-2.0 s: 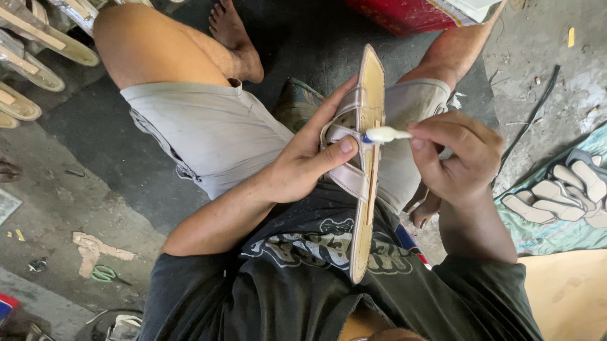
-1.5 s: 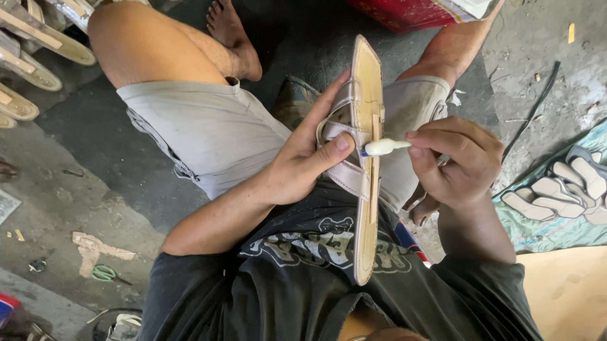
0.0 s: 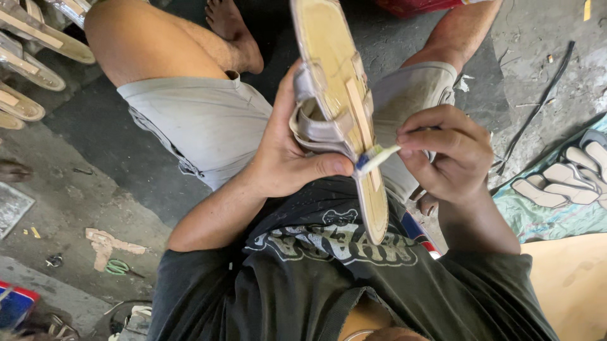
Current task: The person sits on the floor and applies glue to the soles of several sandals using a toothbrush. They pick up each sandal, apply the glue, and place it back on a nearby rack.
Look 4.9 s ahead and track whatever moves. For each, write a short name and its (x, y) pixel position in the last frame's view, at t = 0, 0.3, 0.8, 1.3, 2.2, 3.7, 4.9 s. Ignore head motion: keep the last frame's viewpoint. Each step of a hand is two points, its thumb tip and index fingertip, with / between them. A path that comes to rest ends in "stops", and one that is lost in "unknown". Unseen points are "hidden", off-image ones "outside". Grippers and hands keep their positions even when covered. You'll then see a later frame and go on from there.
silver strappy sandal with tan sole: (343, 109) (336, 106) (333, 102) (384, 72) (330, 76) (339, 63) (381, 117)
white and blue toothbrush: (385, 154) (387, 162) (386, 165) (482, 152) hidden (372, 138) (441, 45)
left hand: (345, 171)/(306, 65) (343, 160)/(299, 58) (335, 145)/(294, 49) (361, 113)/(304, 20) (348, 104)/(310, 55) (349, 90)/(333, 62) (362, 155)/(377, 89)
right hand: (400, 145)/(406, 141) (408, 152)/(411, 148) (400, 156)/(404, 150) (442, 109)/(464, 106) outside (382, 140)/(386, 135) (447, 65)/(455, 56)

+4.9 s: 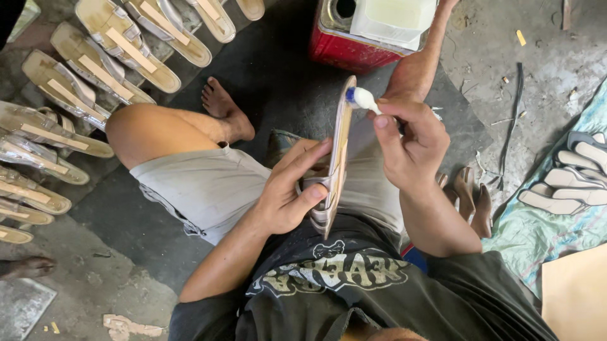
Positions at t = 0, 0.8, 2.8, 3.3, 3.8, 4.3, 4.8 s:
silver strappy sandal with tan sole: (336, 159) (335, 157) (304, 133) (322, 128) (316, 133) (316, 133) (274, 143)
white and blue toothbrush: (372, 104) (355, 154) hidden (349, 154) (351, 164) (354, 178) (370, 90)
left hand: (326, 190)/(329, 140) (318, 181)/(320, 134) (278, 143)/(282, 108) (314, 166)/(298, 105) (309, 166)/(291, 108) (303, 159)/(289, 103) (325, 192)/(273, 118)
right hand: (380, 117)/(384, 110) (363, 150)/(370, 145) (462, 24)/(467, 19) (363, 152)/(361, 145) (365, 159)/(362, 154) (363, 169)/(364, 165) (369, 119)/(350, 119)

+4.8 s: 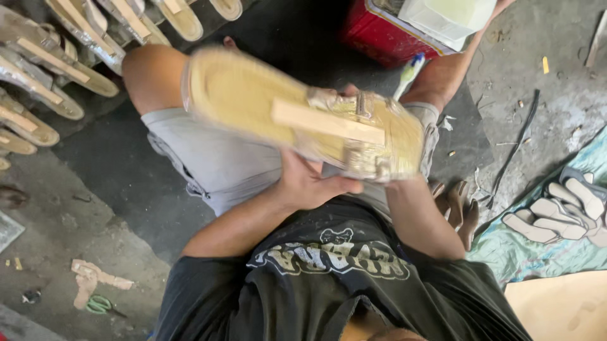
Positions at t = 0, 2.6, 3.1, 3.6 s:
silver strappy sandal with tan sole: (308, 118) hidden outside hidden
white and blue toothbrush: (405, 81) (427, 15) (354, 95) (387, 137)
silver strappy sandal with tan sole: hidden outside outside (66, 89)
left hand: (357, 181)/(314, 90) outside outside (149, 178)/(162, 162)
right hand: (396, 113)/(376, 109) (388, 36)/(402, 36) (344, 116)/(347, 105) (357, 164)/(366, 162)

